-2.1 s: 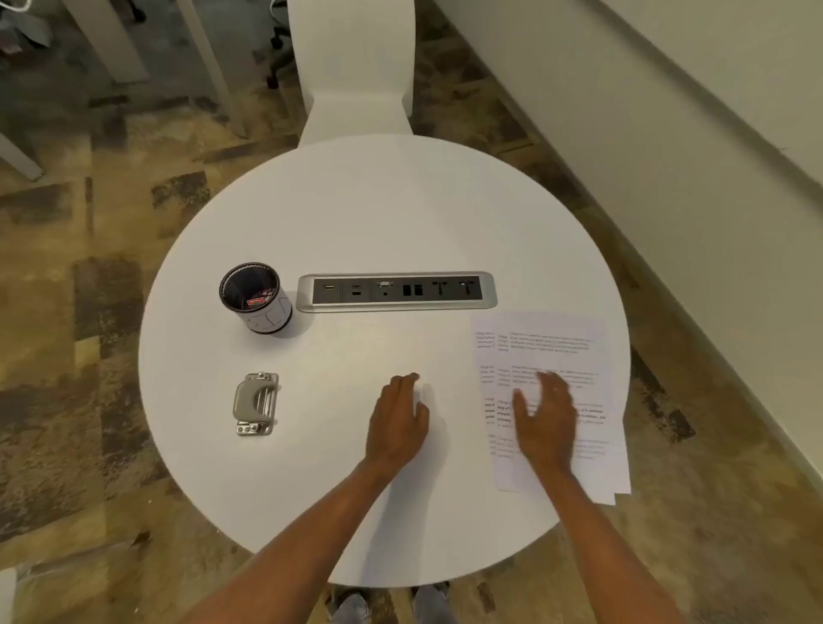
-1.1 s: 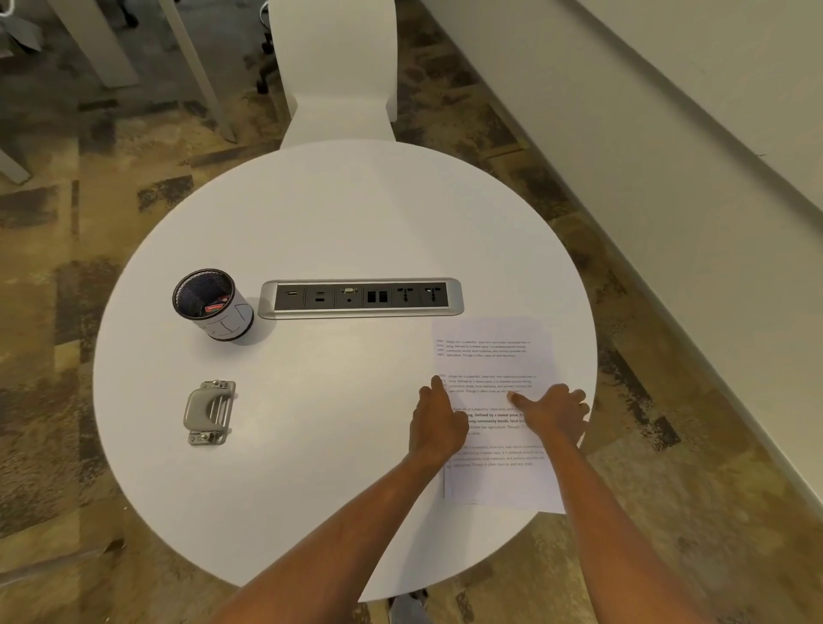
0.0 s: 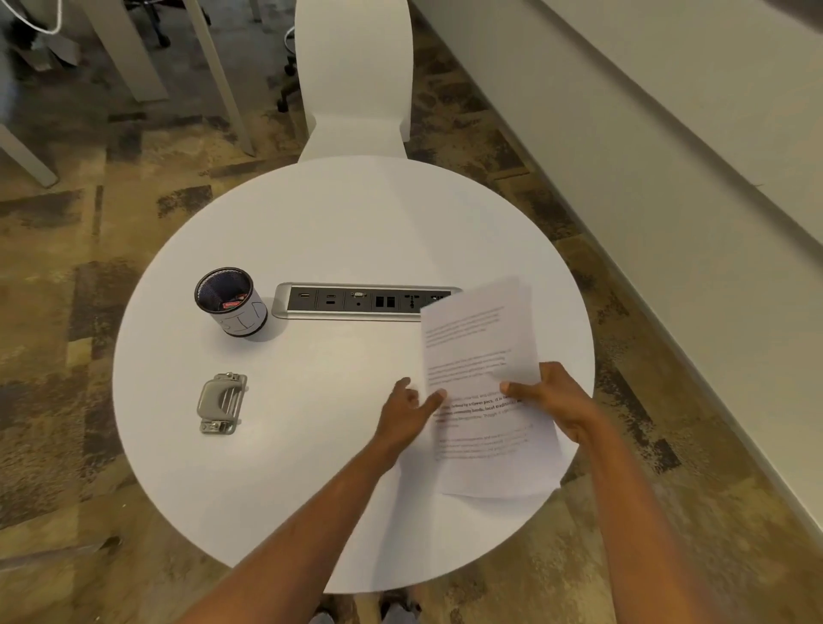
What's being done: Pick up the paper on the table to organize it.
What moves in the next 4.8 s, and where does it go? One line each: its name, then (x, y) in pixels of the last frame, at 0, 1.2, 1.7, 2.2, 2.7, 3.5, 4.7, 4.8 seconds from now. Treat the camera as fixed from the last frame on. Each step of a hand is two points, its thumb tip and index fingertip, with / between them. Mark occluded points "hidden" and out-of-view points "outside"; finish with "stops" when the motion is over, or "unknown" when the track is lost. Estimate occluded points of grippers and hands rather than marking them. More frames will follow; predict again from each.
stack of printed paper sheets: (487, 392) (384, 367) (405, 363) (385, 375) (363, 341) (369, 383) (363, 325) (360, 323)
left hand: (445, 387)/(419, 379) (345, 366)/(344, 347) (310, 336)/(302, 295) (321, 346)/(325, 327) (287, 328)/(293, 312) (296, 379)/(300, 364) (338, 323)/(346, 308) (329, 317)/(336, 304)
right hand: (498, 387)/(493, 372) (418, 384)/(413, 368) (451, 338)/(443, 337) (432, 353)/(427, 348) (470, 374)/(457, 353) (445, 391)/(446, 368) (424, 268)/(418, 261) (439, 262)/(451, 231)

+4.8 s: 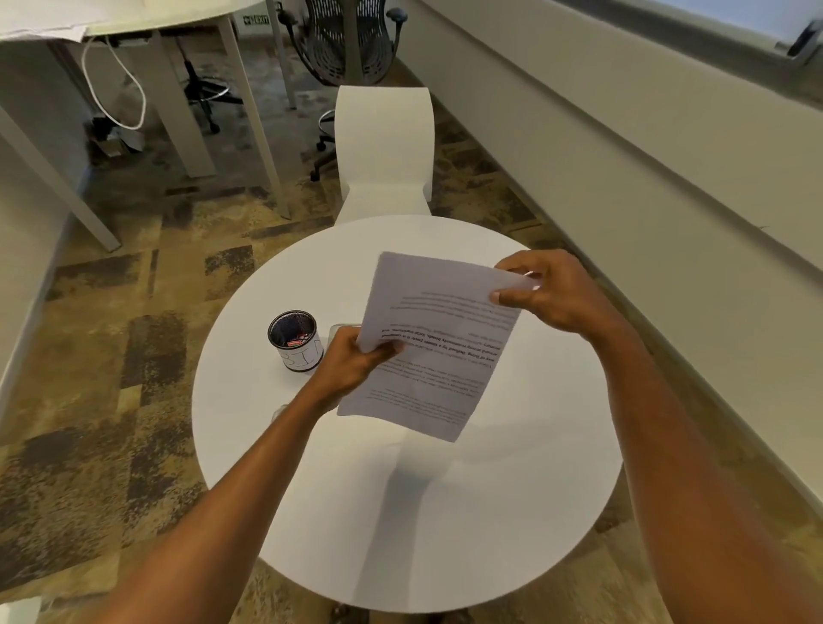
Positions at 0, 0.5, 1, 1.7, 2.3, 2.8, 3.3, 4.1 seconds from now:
stack of printed paper sheets: (431, 345) (430, 342) (446, 368) (460, 354) (433, 331) (426, 358) (428, 410) (435, 389)
left hand: (400, 343)/(405, 332) (395, 344)/(397, 331) (396, 375)/(397, 366) (367, 321)/(334, 282) (362, 323)/(368, 321) (360, 365)/(358, 345) (359, 404)/(363, 395) (363, 392)/(355, 370)
right hand: (492, 295)/(498, 271) (471, 346)/(463, 335) (476, 392)/(473, 382) (498, 338)/(489, 341) (509, 323)/(501, 320) (494, 371)/(490, 348) (496, 413)/(491, 402) (500, 394)/(498, 396)

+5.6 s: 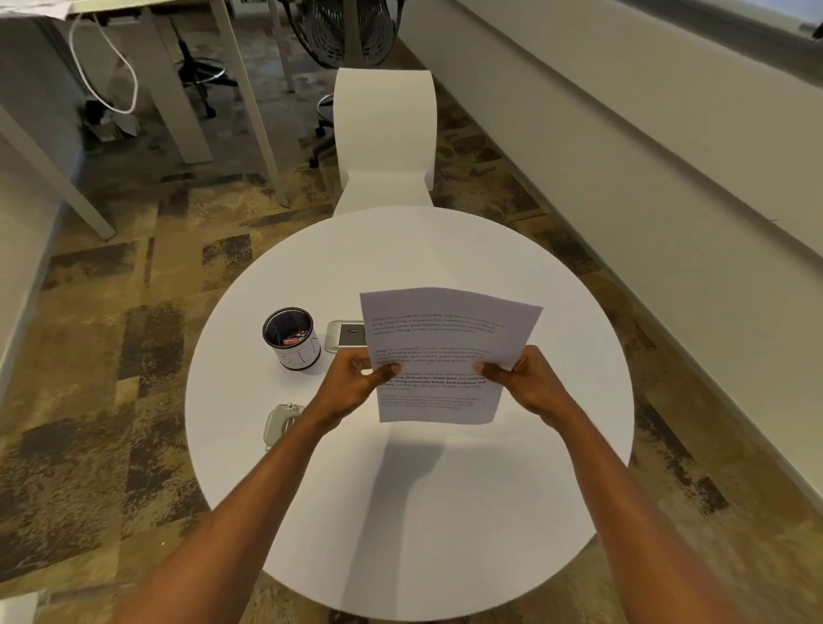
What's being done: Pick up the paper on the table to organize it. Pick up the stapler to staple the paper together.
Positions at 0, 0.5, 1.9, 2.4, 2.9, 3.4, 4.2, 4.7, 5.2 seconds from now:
stack of printed paper sheets: (444, 356) (449, 372) (470, 428) (492, 435) (485, 443) (473, 443) (463, 438) (453, 435) (452, 433)
grey metal hole punch: (282, 423) (282, 423) (297, 428) (380, 417) (399, 425) stops
left hand: (401, 370)/(404, 355) (401, 392)/(398, 371) (293, 420)/(294, 418) (378, 411)/(378, 407) (393, 418)/(392, 414) (386, 407)/(383, 416) (392, 415)/(389, 421) (399, 413)/(388, 427) (399, 415)/(372, 428)
right hand: (475, 372)/(471, 358) (474, 399)/(469, 377) (500, 432)/(498, 426) (523, 443)/(522, 437) (514, 448)/(514, 445) (501, 447)/(498, 444) (489, 445)/(487, 441) (479, 443)/(479, 439) (478, 441)/(476, 438)

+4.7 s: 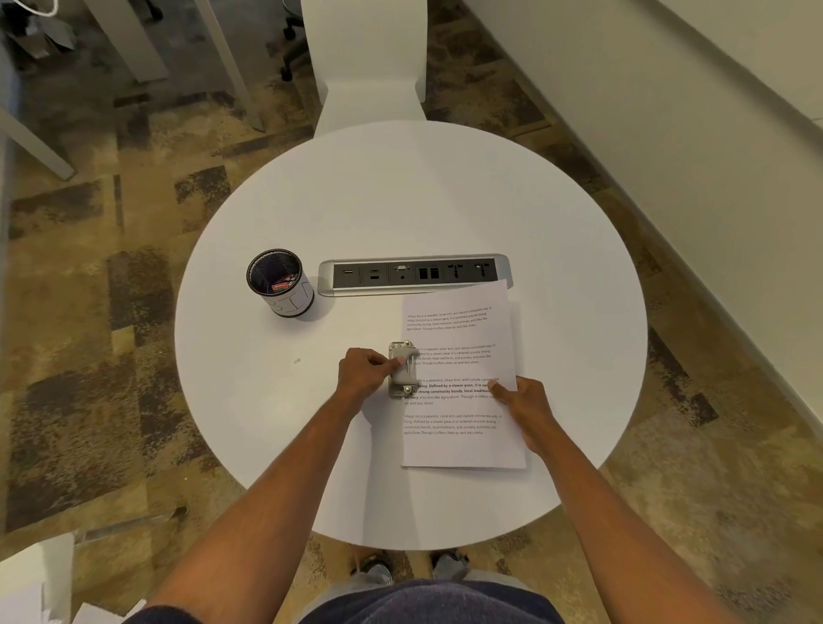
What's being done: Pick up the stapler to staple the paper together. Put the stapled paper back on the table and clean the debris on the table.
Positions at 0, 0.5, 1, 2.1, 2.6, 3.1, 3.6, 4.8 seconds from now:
stack of printed paper sheets: (460, 376) (459, 373) (460, 374) (460, 375) (474, 364) (475, 375) (499, 361) (513, 321)
grey metal hole punch: (403, 369) (402, 368) (402, 367) (402, 366) (363, 362) (290, 373) stops
left hand: (403, 358)/(392, 372) (403, 360)/(376, 375) (402, 361)/(366, 370) (399, 363)/(392, 362) (356, 354)/(354, 352) (281, 365)/(282, 363) (293, 343)/(288, 348) (447, 340)/(444, 335)
right hand: (488, 383)/(488, 379) (486, 381)/(484, 378) (486, 381)/(484, 377) (487, 380)/(485, 377) (502, 373)/(499, 368) (504, 383)/(501, 377) (532, 376)/(527, 368) (555, 355)/(552, 338)

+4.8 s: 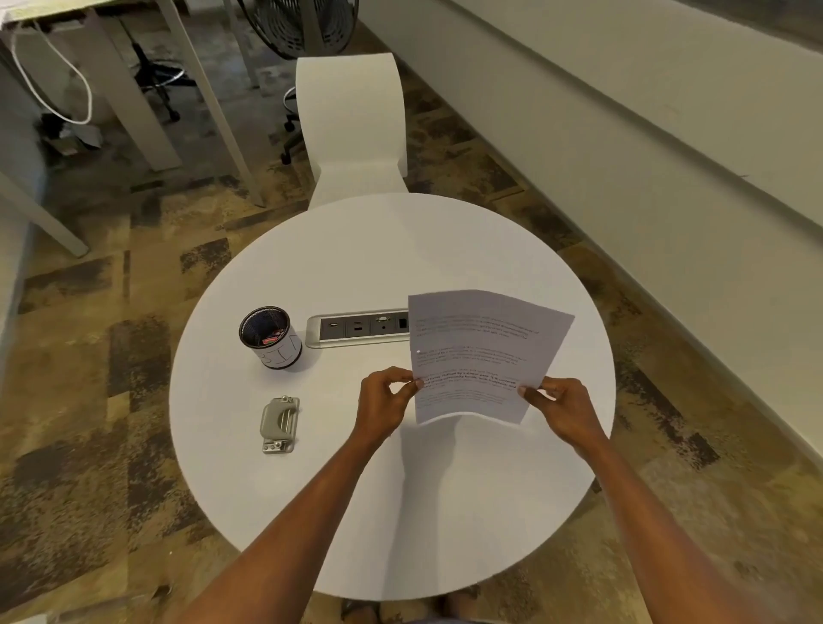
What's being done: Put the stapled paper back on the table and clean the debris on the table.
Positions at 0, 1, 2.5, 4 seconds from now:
stack of printed paper sheets: (478, 359) (522, 407) (516, 394) (516, 394)
left hand: (420, 379)/(418, 375) (474, 420)/(471, 422) (419, 420)/(415, 417) (375, 459)/(381, 457)
right hand: (520, 389)/(517, 374) (562, 412)/(565, 421) (510, 389)/(508, 381) (405, 402)/(395, 398)

